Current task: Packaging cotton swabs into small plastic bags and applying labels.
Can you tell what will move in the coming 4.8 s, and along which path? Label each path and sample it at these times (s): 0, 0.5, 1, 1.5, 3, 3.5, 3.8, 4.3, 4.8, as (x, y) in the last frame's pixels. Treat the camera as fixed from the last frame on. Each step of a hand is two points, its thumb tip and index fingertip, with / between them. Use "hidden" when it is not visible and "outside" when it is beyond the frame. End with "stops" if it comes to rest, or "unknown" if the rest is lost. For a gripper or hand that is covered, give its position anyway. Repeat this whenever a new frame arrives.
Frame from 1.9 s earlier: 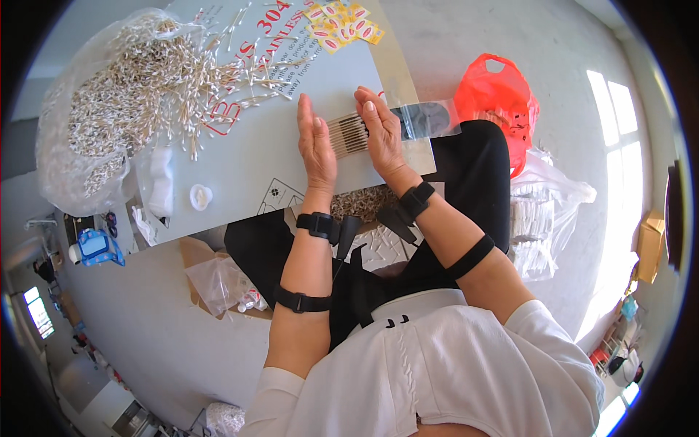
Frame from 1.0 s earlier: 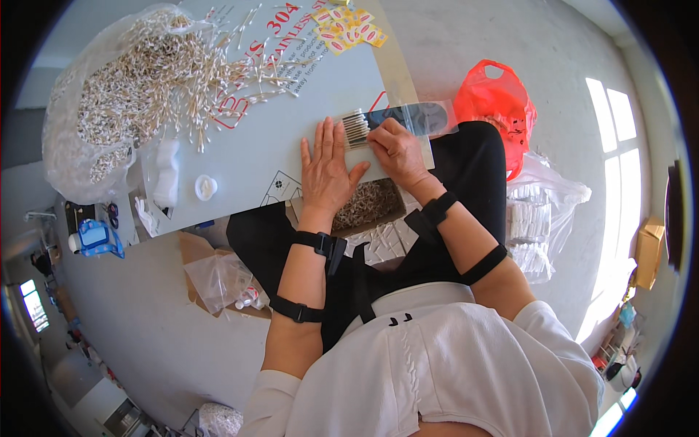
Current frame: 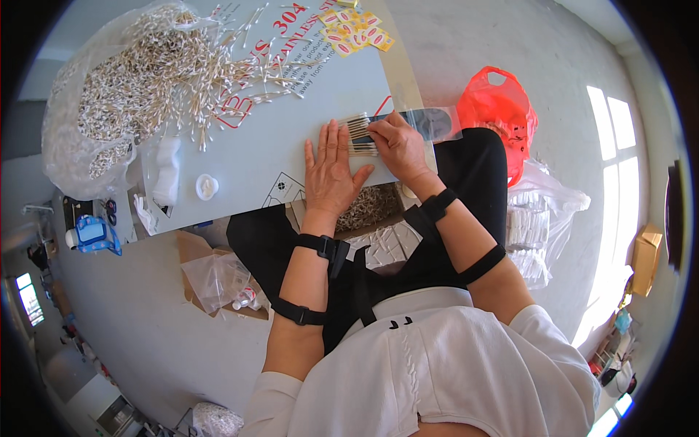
row of cotton swabs: (357, 134) (358, 137) (359, 139) (361, 142) (388, 131) (388, 131) (388, 130) (399, 127) (406, 127)
single cotton swab: hidden hidden (352, 121) (342, 103) stops
right hand: (373, 134)/(371, 131) (371, 129)/(370, 127) (368, 117)/(367, 115) (358, 99)/(359, 96) (401, 146)/(392, 119) (414, 131)/(417, 129) (413, 130)/(416, 131) (416, 129)/(420, 131) (415, 127)/(422, 131)

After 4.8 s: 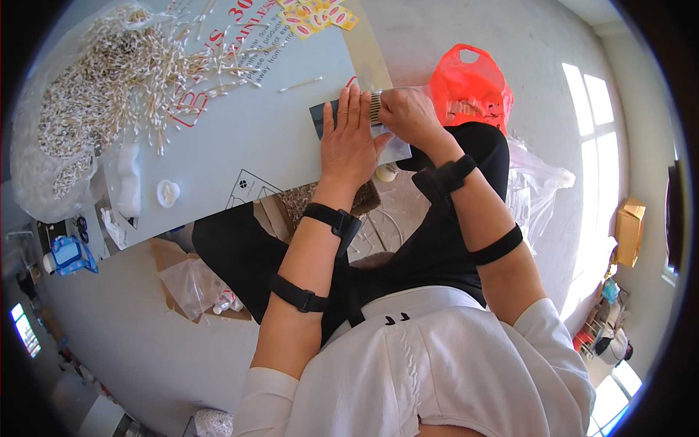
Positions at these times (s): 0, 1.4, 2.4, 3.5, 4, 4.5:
row of cotton swabs: (374, 109) (378, 105) (390, 104) stops
small clear plastic bag: (406, 101) (400, 103) (393, 107) (397, 106) (389, 111) (388, 113)
left hand: (388, 135)/(364, 92) (365, 95)/(346, 70) (361, 86)/(345, 66) (392, 131)/(364, 88) (306, 53)/(295, 37) (276, 51)/(263, 49)
right hand: (383, 108)/(392, 113) (379, 112)/(388, 115) (396, 92)/(390, 99) (400, 95)/(395, 104) (422, 95)/(419, 111) (415, 96)/(408, 108)

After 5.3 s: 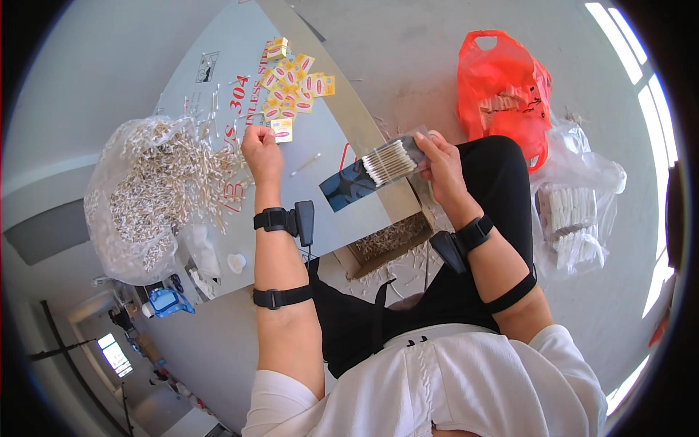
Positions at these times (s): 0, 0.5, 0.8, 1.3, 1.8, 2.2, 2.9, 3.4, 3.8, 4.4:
yellow paper label: (282, 130) (293, 141) (280, 146) (362, 171) (380, 172) (369, 176) (383, 165) (386, 165) (385, 165) (393, 161)
yellow paper label: (282, 127) (295, 127) (306, 122) stops
left hand: (272, 128)/(270, 133) (281, 120)/(288, 135) (271, 127)/(267, 143) (355, 150)/(348, 155) (377, 153)/(365, 155) (356, 166)/(349, 166) (361, 161)/(357, 153) (402, 191)/(360, 157) (408, 194)/(361, 163) (417, 194)/(383, 153)
right hand: (417, 133)/(421, 151) (410, 132)/(420, 126) (407, 130)/(416, 129) (393, 145)/(394, 148) (394, 145)/(395, 148) (394, 144)/(395, 148) (395, 139)/(397, 149) (402, 148)/(411, 166) (410, 158)/(416, 173) (404, 150)/(409, 162)

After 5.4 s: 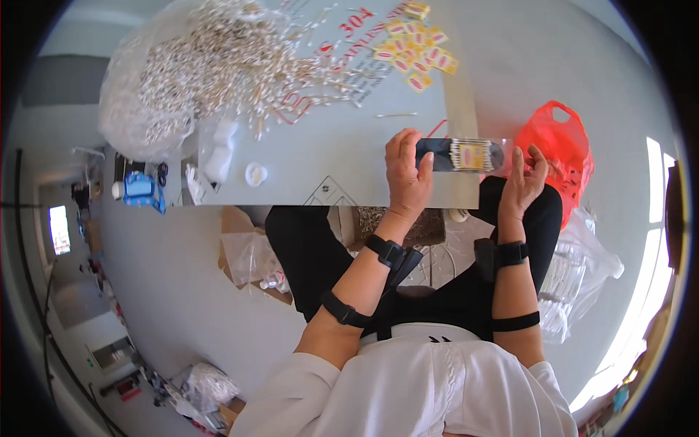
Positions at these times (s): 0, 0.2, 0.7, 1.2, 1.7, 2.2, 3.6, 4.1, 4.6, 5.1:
single cotton swab: (396, 115) (396, 115) (396, 115) (396, 115) (396, 115) (396, 115) (396, 115) (396, 115) (379, 162) (389, 173)
small bunch of cotton swabs: hidden hidden hidden hidden hidden hidden (256, 93) (328, 105) (325, 139) (321, 137)
left hand: (433, 156)/(420, 130) (321, 173)/(307, 161) (227, 184)/(227, 184) (227, 182)/(219, 169) (233, 173)/(223, 163) (236, 167)/(229, 159) (271, 102)/(264, 104) (345, 126)/(337, 121) (338, 164)/(317, 154) (324, 156)/(318, 153)
right hand: (515, 147)/(519, 148) (454, 158)/(457, 155) (402, 170)/(406, 173) (406, 169)/(408, 172) (407, 169)/(411, 172) (406, 169)/(409, 173) (395, 176)/(401, 180) (407, 143)/(414, 134) (387, 164)/(392, 156) (406, 125)/(410, 123)

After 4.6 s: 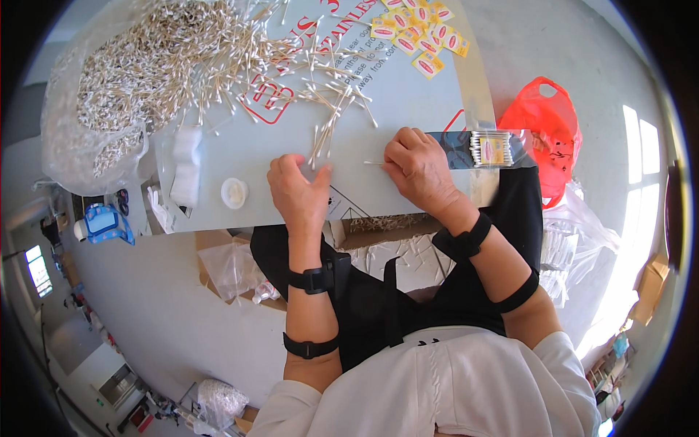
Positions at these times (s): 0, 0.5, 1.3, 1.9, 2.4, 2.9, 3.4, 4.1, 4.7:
single cotton swab: (382, 163) (393, 174) stops
small bunch of cotton swabs: (321, 144) (315, 144) (355, 174) (396, 150) stops
left hand: (327, 167)/(300, 158) (308, 158)/(301, 157) (334, 178)/(330, 177) (318, 131)/(323, 106) (354, 118)/(355, 121) (342, 115)/(344, 119) (366, 134)/(364, 134) (347, 134)/(338, 132) (346, 126)/(348, 114)
right hand: (390, 163)/(396, 153) (406, 115)/(411, 112) (404, 173)/(410, 168) (442, 116)/(429, 102) (440, 112)/(440, 110) (414, 105)/(405, 93) (424, 117)/(425, 113) (408, 125)/(412, 123) (406, 139)/(408, 138)

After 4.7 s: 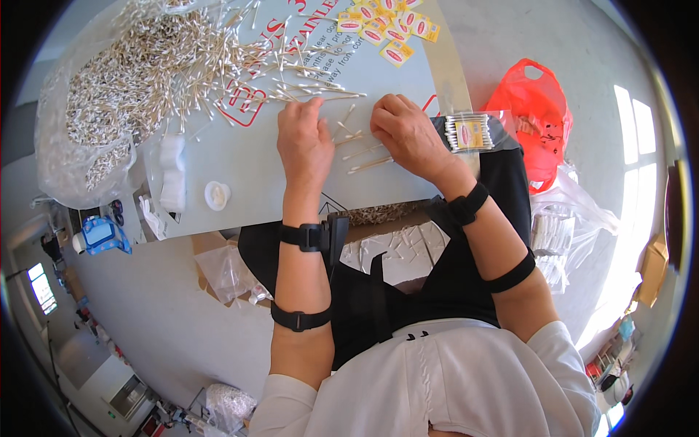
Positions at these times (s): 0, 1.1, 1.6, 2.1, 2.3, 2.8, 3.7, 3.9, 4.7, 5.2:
small bunch of cotton swabs: hidden (293, 95) (293, 95) (302, 96) (306, 82) (338, 105) (357, 109) (364, 127) stops
small bunch of cotton swabs: hidden hidden hidden hidden hidden hidden hidden hidden (368, 105) (348, 92)
left hand: (321, 121)/(322, 109) (377, 155)/(362, 123) (384, 156)/(361, 117) (288, 102)/(296, 81) (300, 95)/(302, 86) (289, 123)/(291, 100) (303, 108)/(296, 107) (325, 104)/(318, 100) (350, 117)/(349, 105) (330, 93)/(329, 91)
right hand: (381, 130)/(383, 128) (371, 111)/(375, 107) (353, 84)/(358, 78) (382, 125)/(384, 118) (379, 131)/(381, 125) (381, 119)/(382, 98) (373, 108)/(374, 97) (366, 100)/(368, 91) (395, 201)/(398, 194) (396, 185)/(398, 182)

